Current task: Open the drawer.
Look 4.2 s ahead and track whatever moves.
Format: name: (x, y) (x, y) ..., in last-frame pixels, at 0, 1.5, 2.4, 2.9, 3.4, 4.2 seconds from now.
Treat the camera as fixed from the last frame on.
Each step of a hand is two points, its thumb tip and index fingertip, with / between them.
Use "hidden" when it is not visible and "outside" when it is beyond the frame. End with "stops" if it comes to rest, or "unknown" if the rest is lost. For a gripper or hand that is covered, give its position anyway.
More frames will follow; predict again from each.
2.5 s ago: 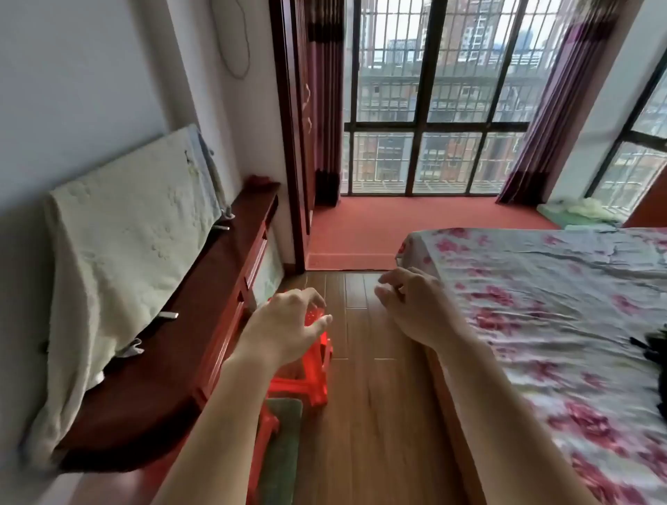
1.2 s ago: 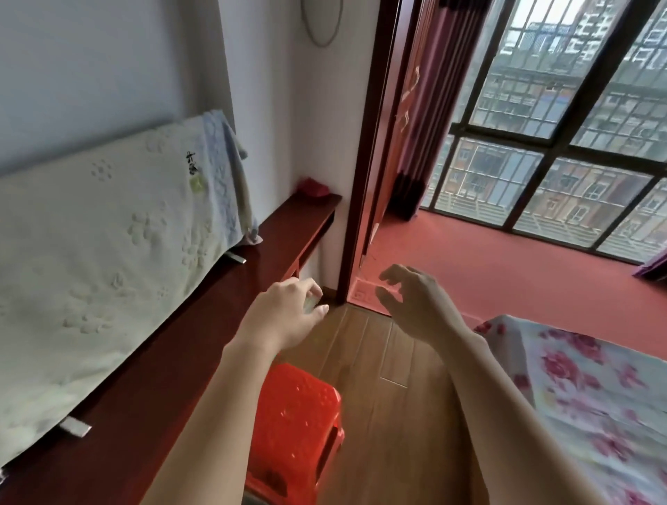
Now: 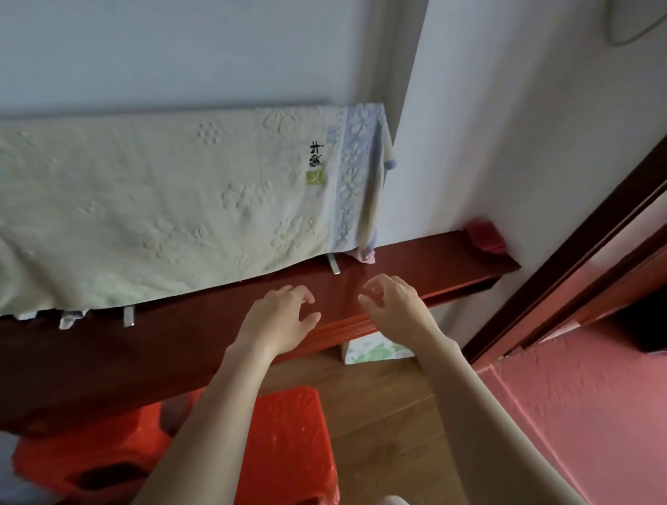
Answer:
red-brown wooden drawer with cream interior: (331, 336) (331, 336) (322, 337) (324, 338) (335, 349) (344, 363)
left hand: (318, 311)/(312, 298) (298, 325)/(304, 343) (328, 314)/(308, 291) (327, 314)/(307, 291) (327, 314)/(308, 292) (322, 318)/(307, 299)
right hand: (361, 293)/(367, 285) (350, 322)/(343, 336) (345, 321)/(317, 332) (344, 325)/(322, 338) (360, 359)/(332, 369) (370, 387)/(343, 395)

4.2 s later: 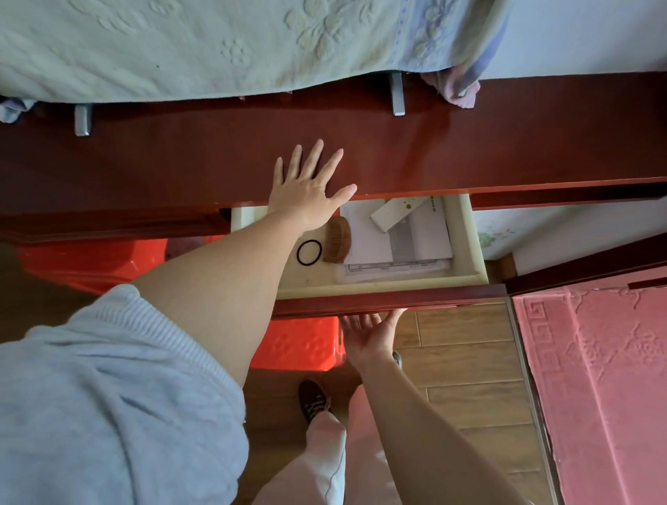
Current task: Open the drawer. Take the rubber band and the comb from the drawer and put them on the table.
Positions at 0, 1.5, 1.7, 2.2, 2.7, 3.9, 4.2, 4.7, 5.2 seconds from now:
red-brown wooden drawer with cream interior: (370, 260) (345, 257) stops
black rubber band: (308, 252) (308, 252) (308, 252) (315, 253) (310, 258) (162, 157) (132, 139) (136, 153) (148, 152)
brown wooden comb: (337, 239) (337, 239) (332, 241) (338, 242) (340, 245) (260, 131) (238, 121) (209, 143) (203, 154)
left hand: (352, 185)/(338, 150) (281, 264)/(280, 269) (291, 259)/(291, 246) (306, 260)/(307, 243) (302, 250)/(303, 246) (177, 148)/(178, 147) (161, 151)/(152, 139) (141, 165)/(139, 148) (150, 167)/(144, 138)
right hand: (400, 298)/(362, 294) (336, 248)/(339, 248) (331, 246)/(351, 238) (330, 244)/(362, 238) (334, 250)/(344, 250) (245, 145)/(255, 137) (233, 140)/(235, 124) (195, 154)/(207, 143) (194, 159)/(212, 142)

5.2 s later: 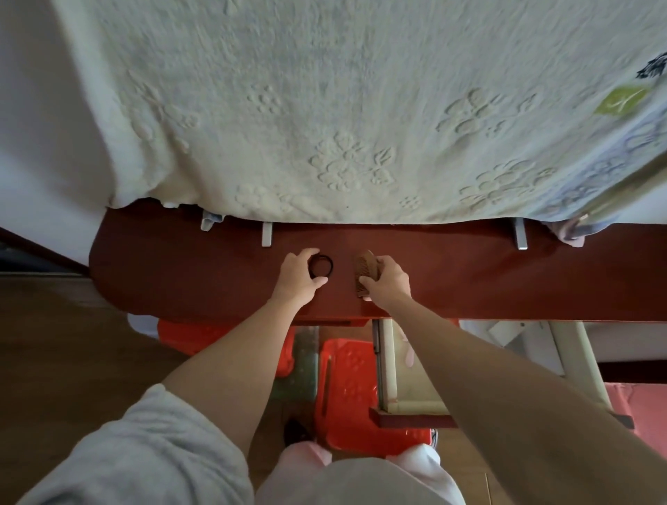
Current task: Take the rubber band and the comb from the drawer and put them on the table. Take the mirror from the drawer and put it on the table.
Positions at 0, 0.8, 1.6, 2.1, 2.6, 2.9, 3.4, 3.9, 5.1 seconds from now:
small pink hand mirror: (406, 344) (406, 344) (406, 344) (423, 330) (419, 339) (450, 352) (468, 291) (440, 260) (432, 258)
left hand: (325, 280)/(317, 253) (325, 279)/(306, 257) (412, 348)/(416, 339) (416, 330)/(412, 323) (419, 326)/(411, 329) (439, 333)/(439, 347) (454, 271)/(450, 279) (424, 252)/(420, 254) (419, 267)/(405, 266)
right hand: (364, 278)/(374, 263) (375, 272)/(391, 270) (436, 365)/(450, 355) (429, 360)/(422, 354) (431, 352)/(433, 353) (470, 368)/(475, 366) (486, 310)/(491, 319) (463, 271)/(465, 271) (465, 272)/(468, 265)

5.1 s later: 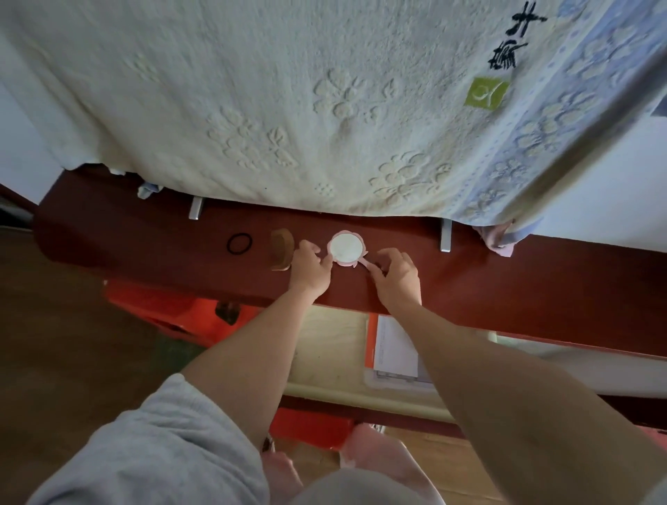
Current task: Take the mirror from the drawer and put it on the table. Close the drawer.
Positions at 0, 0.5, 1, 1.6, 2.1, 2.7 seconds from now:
red-brown wooden drawer with cream interior: (375, 370) (375, 370) (382, 374) (379, 349) (383, 336) (376, 323)
left hand: (330, 255)/(317, 253) (346, 392)/(338, 335) (314, 402)/(321, 344) (319, 353)/(329, 291) (316, 318)/(335, 280) (321, 303)/(340, 273)
right hand: (371, 264)/(377, 259) (357, 388)/(382, 354) (375, 423)/(379, 402) (376, 363)/(404, 305) (384, 338)/(400, 301) (410, 329)/(401, 303)

